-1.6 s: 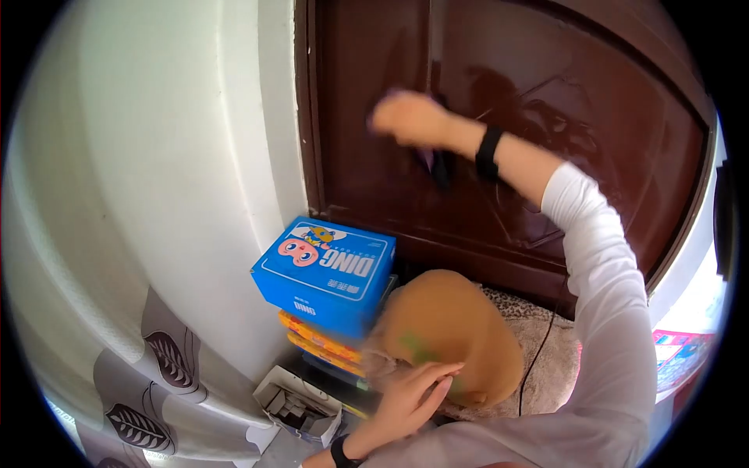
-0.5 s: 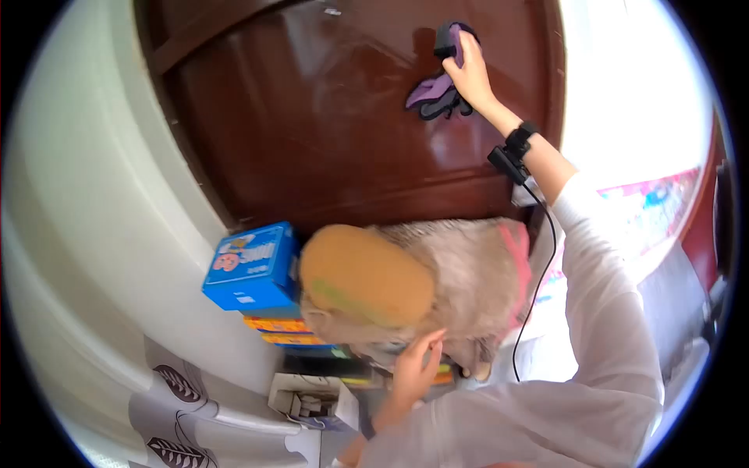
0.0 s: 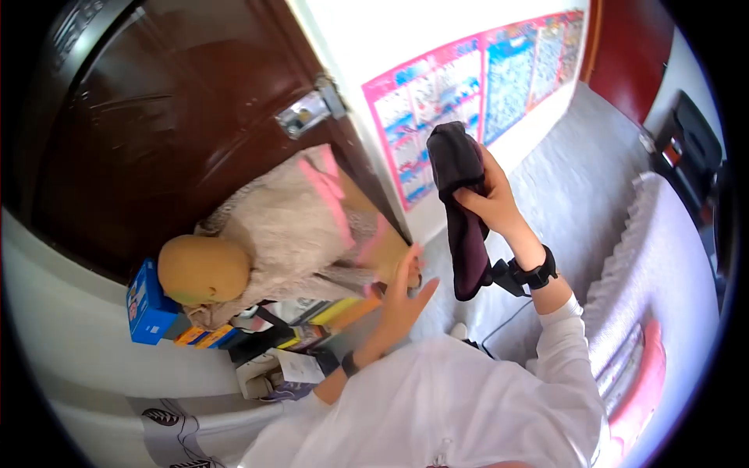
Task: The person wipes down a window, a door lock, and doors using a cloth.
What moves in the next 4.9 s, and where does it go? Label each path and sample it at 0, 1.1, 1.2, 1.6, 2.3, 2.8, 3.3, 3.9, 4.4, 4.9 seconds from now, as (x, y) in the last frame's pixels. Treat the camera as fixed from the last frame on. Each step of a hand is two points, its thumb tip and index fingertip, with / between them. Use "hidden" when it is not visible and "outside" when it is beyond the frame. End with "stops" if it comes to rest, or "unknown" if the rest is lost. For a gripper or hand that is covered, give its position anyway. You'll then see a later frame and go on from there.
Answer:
purple and black cloth: (459, 201) (436, 192) (437, 199) (475, 211) (477, 200) (391, 179) (345, 141) (353, 153) (348, 161) (361, 159)
left hand: (432, 281)/(416, 248) (425, 214)/(416, 206) (421, 215)/(412, 210) (462, 220)/(451, 211) (479, 216)/(468, 198) (387, 190)/(384, 188) (344, 161)/(341, 155) (356, 171)/(349, 167) (369, 184)/(358, 181) (373, 189)/(365, 186)
right hand: (454, 195)/(448, 139) (448, 176)/(442, 171) (450, 181)/(445, 177) (472, 195)/(478, 197) (482, 197)/(469, 189) (388, 185)/(385, 165) (340, 154)/(342, 138) (349, 166)/(351, 154) (347, 175)/(341, 162) (352, 170)/(355, 151)

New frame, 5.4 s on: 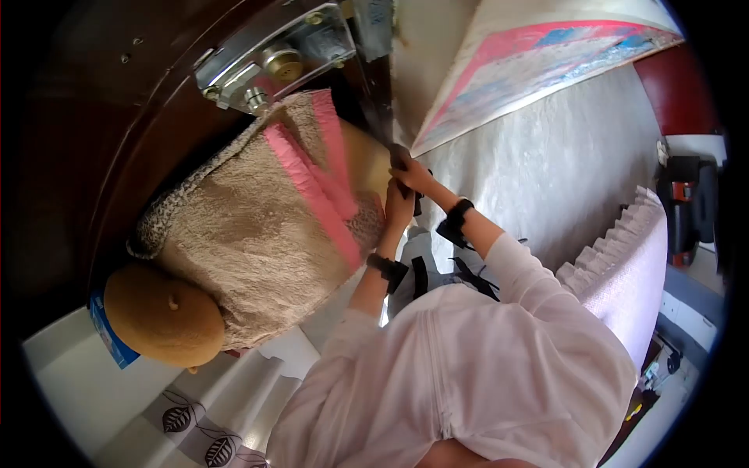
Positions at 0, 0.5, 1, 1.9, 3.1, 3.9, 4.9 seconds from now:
purple and black cloth: (401, 161) (461, 218) (590, 203) (667, 176) (697, 141) (709, 156) hidden
left hand: (413, 186)/(400, 175) (461, 223)/(456, 212) (571, 202)/(567, 190) (659, 154)/(661, 153) (695, 136)/(698, 137) (689, 119)/(687, 118) unknown
right hand: (389, 171)/(395, 149) (473, 209)/(470, 204) (607, 217)/(604, 210) (672, 185)/(671, 186) (698, 141)/(699, 143) (710, 157)/(710, 160) unknown

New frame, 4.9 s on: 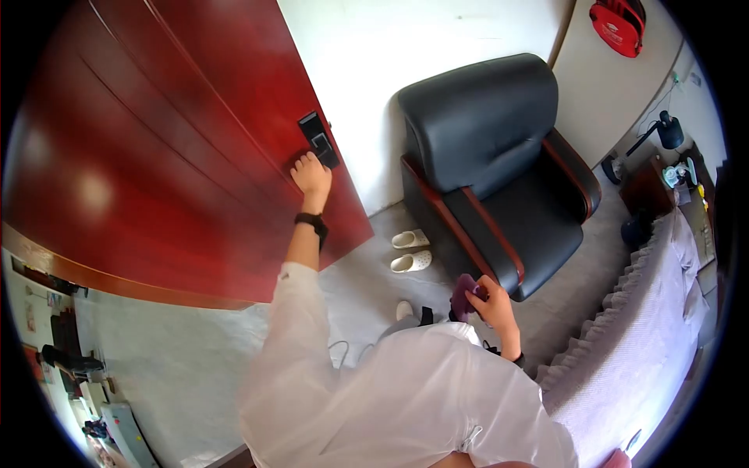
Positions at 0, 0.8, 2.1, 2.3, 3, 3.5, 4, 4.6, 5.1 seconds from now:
purple and black cloth: (465, 297) (443, 258) (334, 461) outside (251, 451) (243, 462) outside outside outside
red wooden door with black handle: (187, 146) (227, 233) (224, 432) (217, 442) (189, 443) (165, 435) (153, 448) outside outside
left hand: (324, 167)/(312, 159) (346, 300)/(326, 282) (348, 463)/(317, 467) outside (263, 458)/(248, 466) (250, 465)/outside outside outside outside
right hand: (468, 295)/(478, 291) (443, 251)/(445, 243) (322, 461)/(310, 456) outside (246, 451)/(240, 446) (229, 461)/(225, 455) outside outside outside

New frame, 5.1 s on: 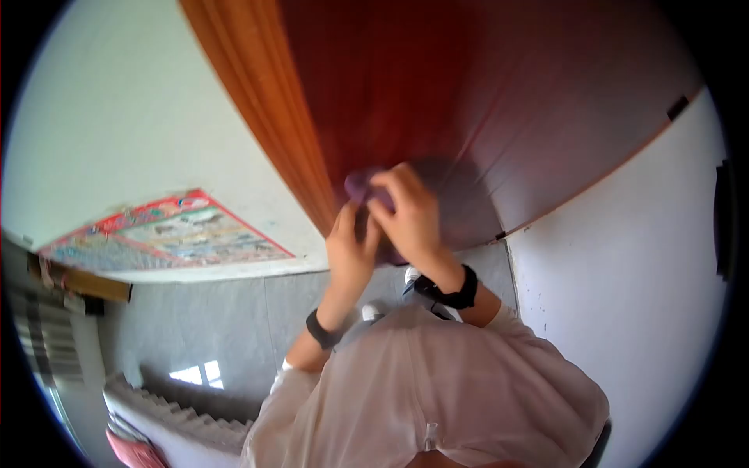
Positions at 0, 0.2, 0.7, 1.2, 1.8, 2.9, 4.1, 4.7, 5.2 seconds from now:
purple and black cloth: (365, 191) (376, 174) (505, 142) (351, 140) (411, 79) (321, 147) (560, 158) (418, 165) (425, 199)
left hand: (373, 215)/(358, 195) (384, 204)/(372, 182) (487, 168)/(487, 137) (392, 172)/(372, 150) (412, 134)/(401, 103) (340, 181)/(330, 157) (544, 175)/(551, 157) (441, 199)/(422, 183) (451, 244)/(443, 222)
right hand: (374, 192)/(379, 178) (390, 179)/(400, 165) (507, 140)/(522, 132) (378, 148)/(386, 136) (417, 95)/(435, 76) (331, 142)/(330, 131) (564, 153)/(569, 152) (426, 170)/(425, 159) (425, 204)/(419, 194)

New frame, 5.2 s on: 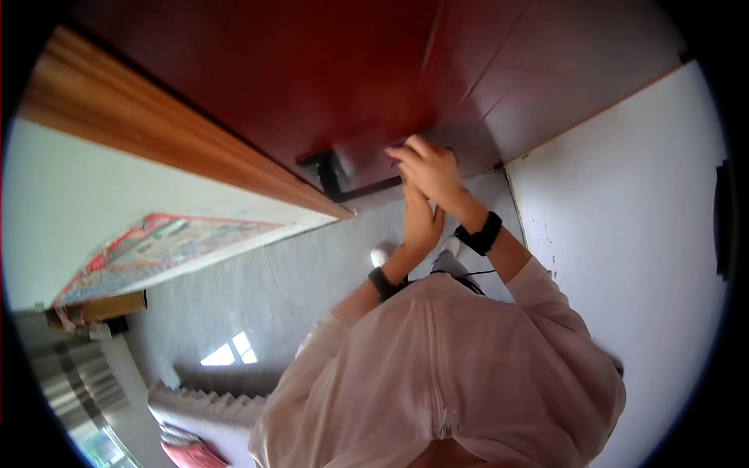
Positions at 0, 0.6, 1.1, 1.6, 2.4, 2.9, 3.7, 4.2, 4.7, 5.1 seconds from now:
purple and black cloth: (400, 156) (440, 134) (565, 123) (592, 98) (581, 122) (550, 144) (556, 136) (574, 130) (561, 136) (570, 135)
left hand: (440, 202)/(427, 177) (470, 179)/(458, 160) (550, 151)/(561, 126) (576, 127)/(585, 105) (570, 136)/(578, 122) (547, 148)/(557, 137) (553, 152)/(555, 137) (569, 139)/(570, 133) (557, 147)/(559, 139) (569, 141)/(571, 136)
right hand: (401, 164)/(391, 154) (480, 136)/(480, 123) (573, 123)/(577, 117) (604, 100)/(607, 98) (587, 115)/(588, 114) (555, 133)/(556, 133) (561, 130)/(562, 130) (582, 127)/(583, 125) (571, 126)/(571, 128) (575, 128)/(576, 128)

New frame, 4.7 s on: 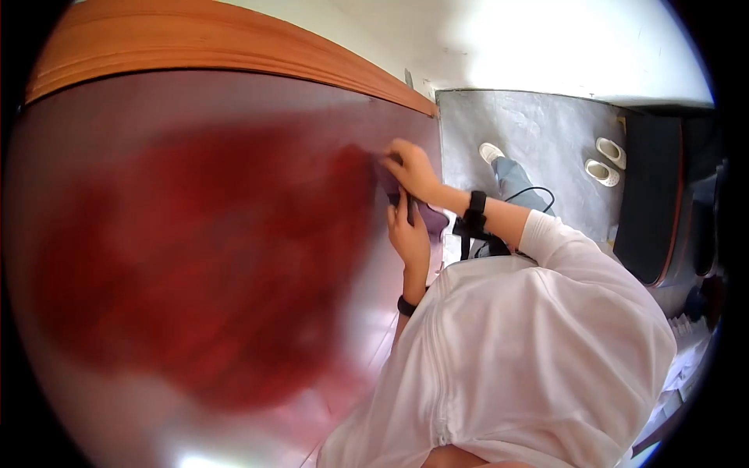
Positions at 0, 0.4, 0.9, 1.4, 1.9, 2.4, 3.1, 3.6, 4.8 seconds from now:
purple and black cloth: (400, 193) (400, 130) (378, 189) (399, 160) (334, 176) (397, 138) (389, 129) (342, 135) (413, 218)
left hand: (416, 205)/(405, 189) (411, 148)/(402, 131) (410, 218)/(392, 212) (406, 180)/(391, 161) (379, 208)/(350, 191) (405, 165)/(393, 142) (402, 161)/(389, 136) (378, 179)/(358, 152) (426, 238)/(414, 228)
right hand: (385, 163)/(387, 156) (388, 103)/(388, 98) (363, 208)/(352, 197) (383, 126)/(390, 121) (315, 141)/(319, 131) (374, 109)/(385, 106) (367, 98)/(374, 94) (327, 101)/(334, 92) (407, 212)/(401, 198)

